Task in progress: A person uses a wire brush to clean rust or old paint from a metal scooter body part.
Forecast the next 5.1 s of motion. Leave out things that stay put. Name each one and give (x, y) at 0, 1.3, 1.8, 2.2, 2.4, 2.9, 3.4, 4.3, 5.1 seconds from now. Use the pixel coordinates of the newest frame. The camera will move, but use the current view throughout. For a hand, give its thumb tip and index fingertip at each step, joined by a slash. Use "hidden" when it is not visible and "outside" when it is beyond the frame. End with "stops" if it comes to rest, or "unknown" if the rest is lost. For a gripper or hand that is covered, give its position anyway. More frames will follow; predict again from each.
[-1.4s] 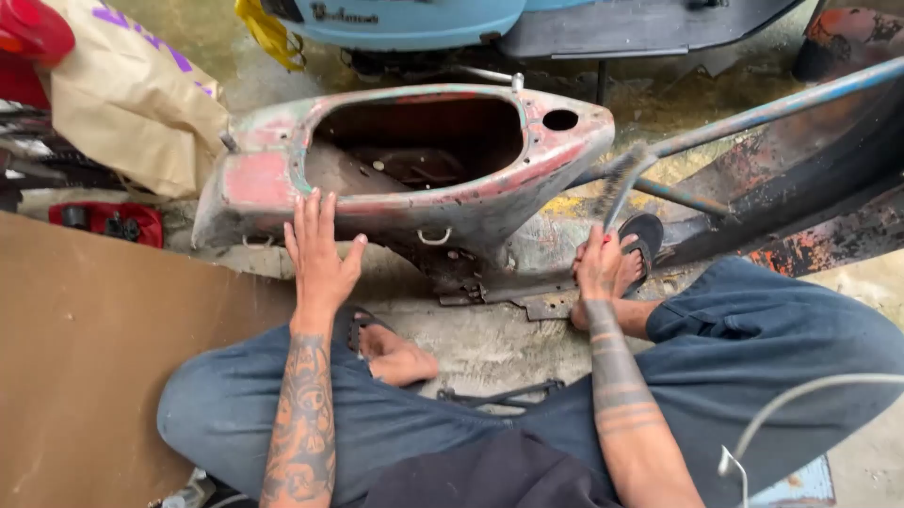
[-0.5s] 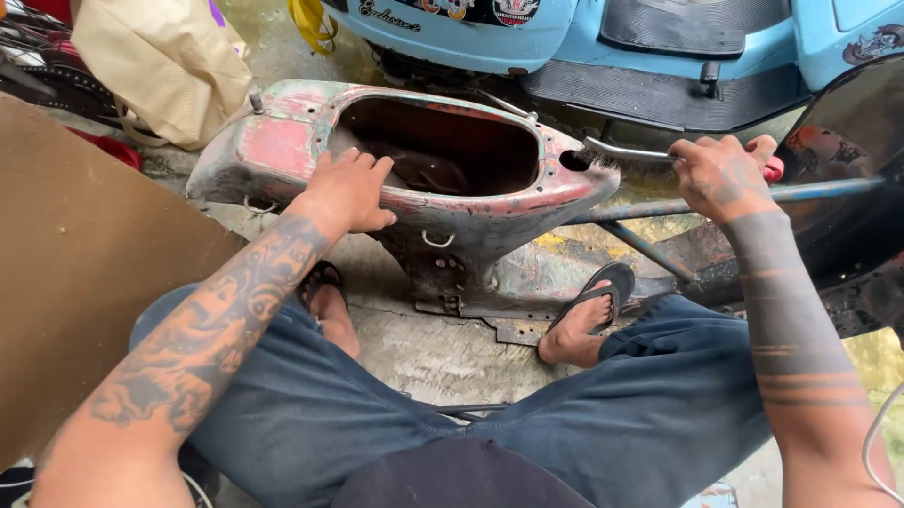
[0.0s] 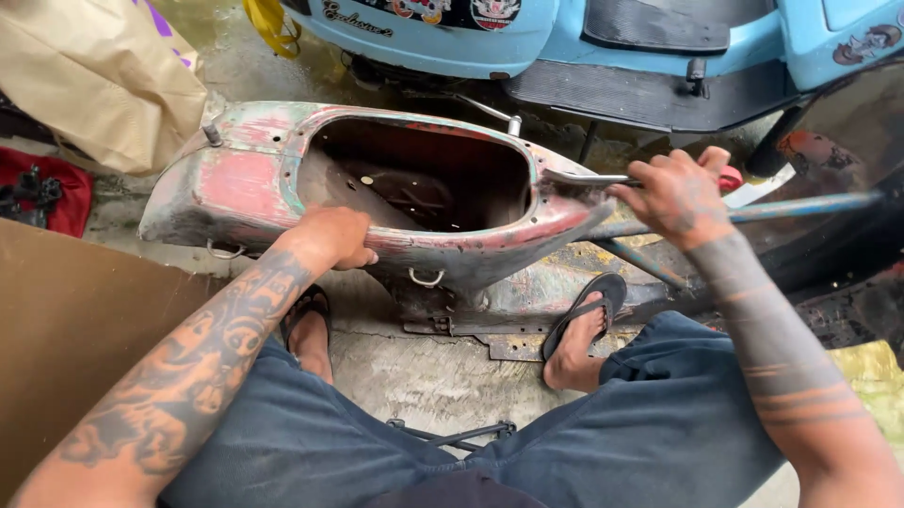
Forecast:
wire brush with red handle: (633, 181) (590, 189) (555, 216) (592, 179) (563, 217) (617, 162) (629, 180) (623, 203) (624, 235)
left hand: (367, 257)/(349, 243) (373, 257)/(363, 236) (371, 258)/(356, 240) (369, 270)/(360, 225) (368, 270)/(356, 227) (371, 270)/(360, 225) (374, 270)/(364, 226) (375, 269)/(362, 230) (380, 263)/(365, 220)
right hand: (610, 188)/(641, 186) (568, 194)/(599, 191) (540, 221)/(568, 221) (570, 188)/(603, 195) (548, 226)/(576, 225) (596, 169)/(623, 170) (604, 191)/(635, 193) (593, 213)/(626, 221) (608, 234)/(627, 241)

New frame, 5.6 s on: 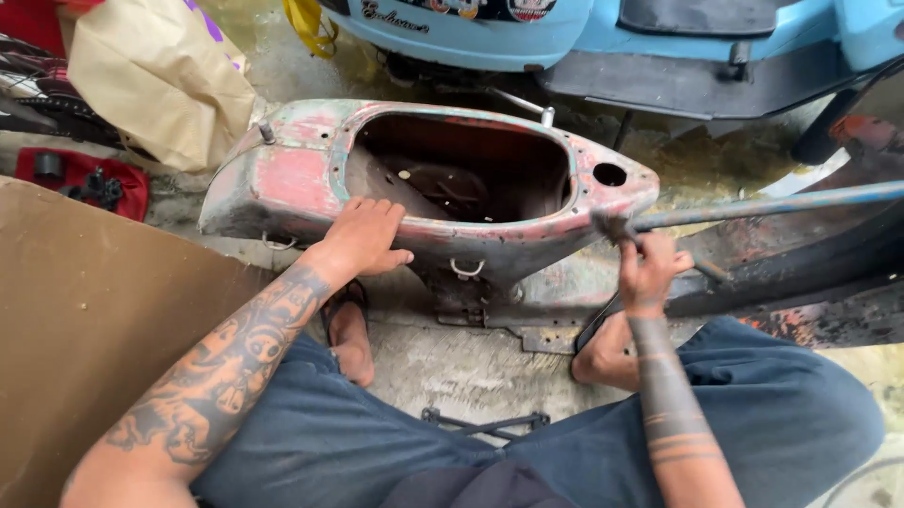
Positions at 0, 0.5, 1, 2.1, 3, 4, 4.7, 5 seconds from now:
wire brush with red handle: (630, 238) (585, 275) (561, 288) (610, 260) (597, 263) (601, 258) (605, 253) (608, 248)
left hand: (409, 259)/(393, 220) (406, 257)/(387, 222) (403, 256)/(386, 225) (586, 487)/(610, 471) (482, 278)/(491, 218) (425, 253)/(414, 219) stops
right hand: (623, 236)/(628, 249) (579, 273)/(573, 279) (554, 290)/(555, 302) (603, 264)/(597, 268) (586, 266)/(574, 282) (590, 255)/(572, 274) (596, 251)/(581, 269) (596, 248)/(582, 264)

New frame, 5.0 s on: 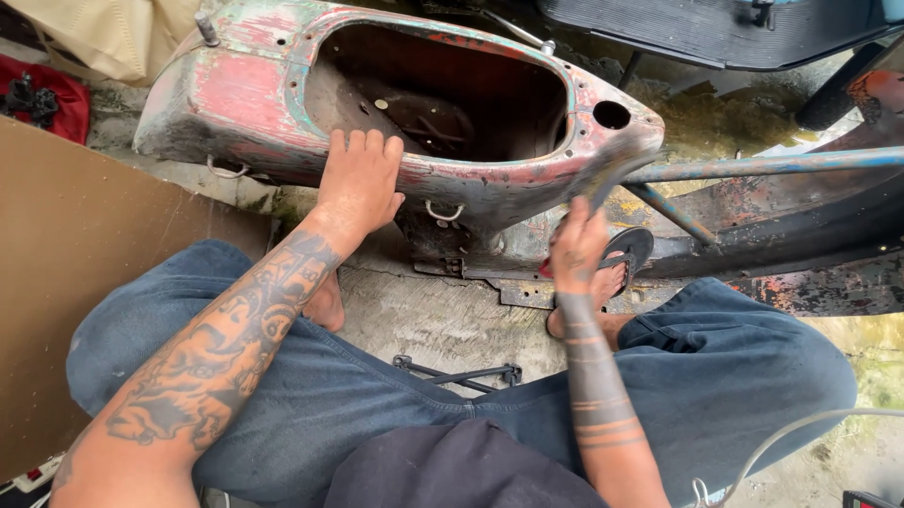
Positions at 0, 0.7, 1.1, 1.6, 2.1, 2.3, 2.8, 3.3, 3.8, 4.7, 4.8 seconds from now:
wire brush with red handle: (595, 200) (518, 237) (541, 220) (511, 240) (530, 227) (543, 220) (561, 212) (535, 241) (518, 245) (538, 242) (549, 218)
right hand: (582, 200)/(565, 218) (504, 231)/(500, 242) (528, 222)/(527, 222) (502, 231)/(504, 222) (515, 229)/(515, 238) (527, 215)/(527, 223) (553, 211)/(540, 217) (523, 231)/(524, 238) (511, 243)/(512, 250) (525, 237)/(527, 244) (536, 215)/(531, 230)

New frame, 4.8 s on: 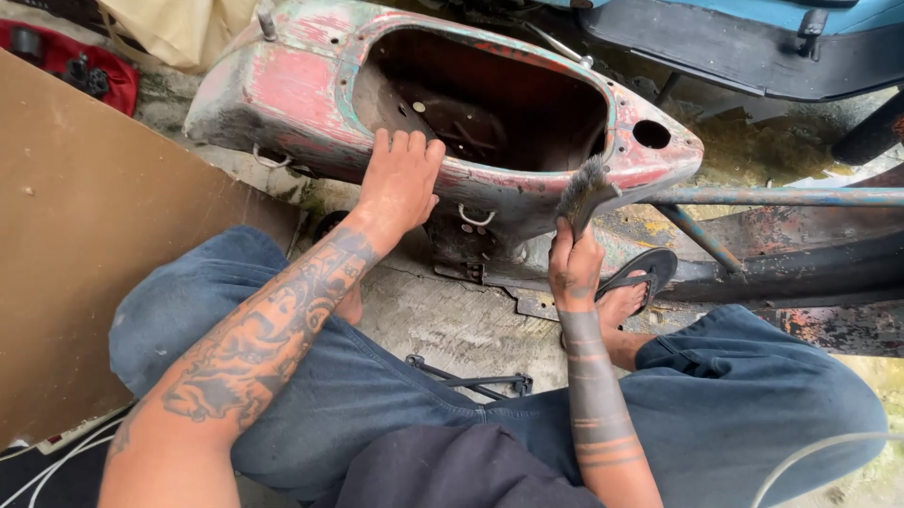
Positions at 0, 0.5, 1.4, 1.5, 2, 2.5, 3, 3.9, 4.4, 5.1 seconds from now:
wire brush with red handle: (579, 223) (596, 233) (576, 242) (572, 239) (575, 236) (558, 234) (548, 236) (545, 234) (690, 177) (635, 174)
right hand: (566, 219)/(560, 234) (585, 224)/(578, 240) (570, 237)/(564, 234) (565, 239)/(560, 235) (568, 231)/(559, 231) (546, 233)/(546, 225) (535, 235)/(537, 232) (532, 226)/(532, 234) (675, 185)/(677, 213) (628, 183)/(617, 174)

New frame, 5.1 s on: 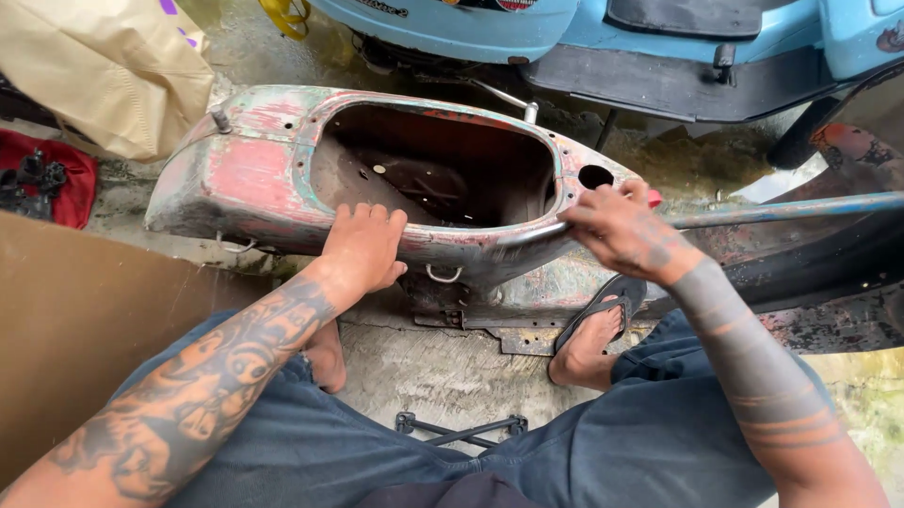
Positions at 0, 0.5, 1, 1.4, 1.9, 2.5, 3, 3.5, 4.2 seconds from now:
wire brush with red handle: (579, 223) (575, 236) (597, 214) (593, 170) (575, 205) (604, 187) (573, 216) (611, 178) (612, 177)
left hand: (397, 264)/(386, 225) (405, 275)/(394, 211) (408, 277)/(396, 216) (407, 276)/(396, 214) (402, 280)/(397, 214) stops
right hand: (574, 232)/(564, 224) (586, 236)/(555, 227) (575, 219)/(595, 200) (562, 180)/(604, 161) (536, 232)/(579, 199) (569, 204)/(616, 176) (537, 239)/(578, 206) (574, 194)/(621, 168) (572, 192)/(622, 166)

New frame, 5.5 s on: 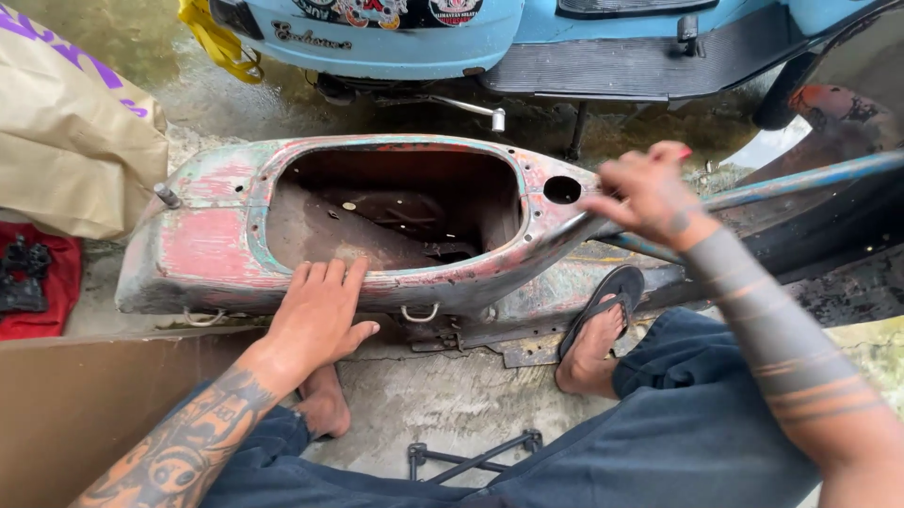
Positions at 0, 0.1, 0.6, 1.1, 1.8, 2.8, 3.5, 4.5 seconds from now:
wire brush with red handle: (599, 205) (599, 191) (635, 163) (633, 186) (631, 174) (635, 174) (608, 192) (627, 176)
left hand: (373, 322)/(358, 255) (372, 323)/(356, 257) (375, 323)/(357, 258) (377, 326)/(360, 261) (377, 318)/(358, 277) (372, 312)/(350, 284) stops
right hand: (582, 207)/(609, 194) (583, 195)/(610, 182) (620, 154)/(656, 153) (600, 189)/(630, 178) (603, 176)/(641, 166) (602, 178)/(640, 164) (577, 200)/(614, 183) (596, 182)/(630, 171)

